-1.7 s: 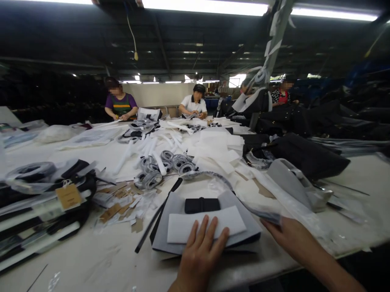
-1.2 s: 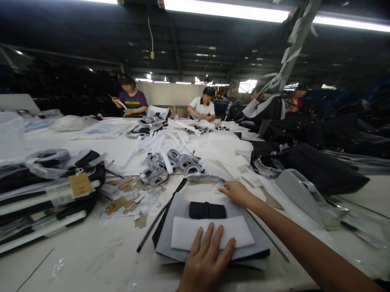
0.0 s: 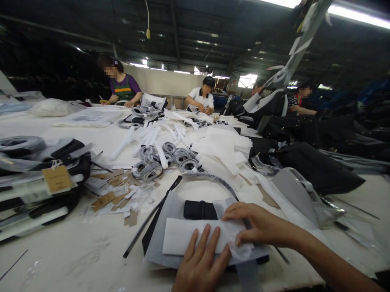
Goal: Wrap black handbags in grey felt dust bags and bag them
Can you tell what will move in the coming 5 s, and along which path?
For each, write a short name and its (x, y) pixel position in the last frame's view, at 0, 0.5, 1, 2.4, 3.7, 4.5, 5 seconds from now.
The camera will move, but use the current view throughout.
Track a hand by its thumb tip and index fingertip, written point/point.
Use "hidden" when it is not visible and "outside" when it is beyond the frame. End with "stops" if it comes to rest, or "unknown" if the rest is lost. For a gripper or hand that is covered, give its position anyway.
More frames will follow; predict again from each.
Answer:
strip of clear tape: (239, 242) (235, 239) (230, 239) (220, 201) (234, 236) (236, 240) (232, 240)
left hand: (222, 257)/(229, 244) (224, 260)/(227, 247) (225, 260)/(224, 251) (224, 252)/(231, 242) (217, 260)/(234, 246) (232, 276)/(239, 255) (231, 275)/(241, 256)
right hand: (232, 243)/(221, 220) (223, 208)/(220, 211) (226, 229)/(218, 207) (218, 176)/(221, 179) (250, 254)/(236, 246) (253, 271)/(240, 253) outside

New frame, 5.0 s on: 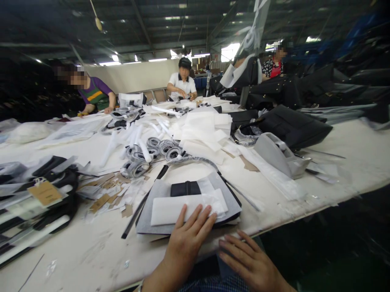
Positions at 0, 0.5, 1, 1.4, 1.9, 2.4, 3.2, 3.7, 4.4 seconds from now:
right hand: (242, 266)/(224, 260) (198, 187)/(195, 181) (205, 186)/(205, 188) (241, 227)/(230, 219) (232, 261)/(217, 253) outside/(224, 282) (214, 200)/(210, 205) (211, 197)/(214, 196) (258, 162)/(255, 159)

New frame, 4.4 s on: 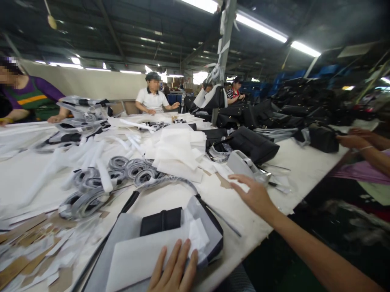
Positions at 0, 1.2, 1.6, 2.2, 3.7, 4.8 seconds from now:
strip of clear tape: hidden (278, 180) (280, 189) (279, 209) (195, 226) (195, 227)
right hand: (233, 182)/(230, 178) (290, 173)/(280, 177) (280, 188)/(276, 190) (286, 212)/(272, 207) (188, 231)/(190, 215) (186, 233)/(172, 205)

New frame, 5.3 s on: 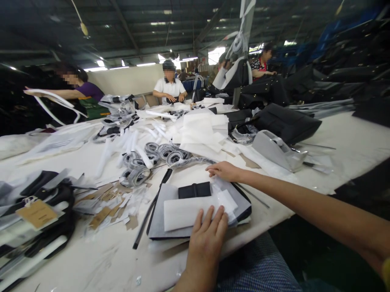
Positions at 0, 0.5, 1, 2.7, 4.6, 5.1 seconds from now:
black handbag with grey wrap and white foam: (197, 208) (197, 208) (201, 205) (187, 195) (217, 211) (229, 217)
strip of clear tape: (218, 188) (223, 207) (226, 213) (264, 219) stops
strip of clear tape: hidden hidden hidden hidden (279, 181) (212, 184)
left hand: (224, 229)/(227, 214) (194, 232)/(203, 214) (172, 230)/(184, 216) (171, 220)/(174, 203) (199, 245)/(209, 235) (215, 245)/(223, 239)
right hand: (208, 173)/(204, 174) (225, 221)/(214, 206) (230, 245)/(217, 233) (279, 169)/(278, 175) (259, 160)/(256, 158) (205, 176)/(212, 179)

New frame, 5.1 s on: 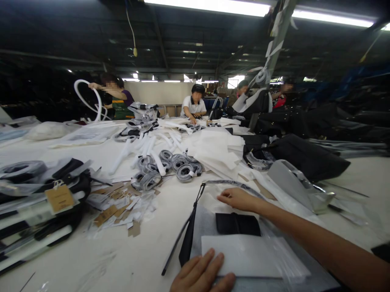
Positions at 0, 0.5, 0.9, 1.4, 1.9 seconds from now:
strip of clear tape: (222, 206) (220, 206) (219, 259) (230, 283) (215, 237)
left hand: (224, 280)/(233, 275) (222, 283)/(233, 276) (218, 285)/(228, 273) stops
right hand: (217, 195)/(223, 200) (215, 187)/(212, 182) (235, 228)/(226, 232) (218, 254)/(215, 242) (215, 213)/(212, 220)

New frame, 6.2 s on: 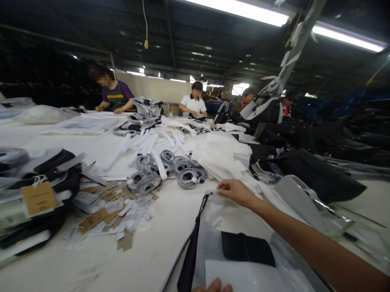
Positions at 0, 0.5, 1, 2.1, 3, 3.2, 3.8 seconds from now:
strip of clear tape: (216, 219) (221, 223) (225, 272) outside outside (222, 279) (222, 280)
right hand: (217, 192)/(218, 192) (218, 192)/(216, 191) (224, 255)/(220, 265) outside outside/(243, 273) (225, 242)/(220, 235) (213, 237)/(210, 245)

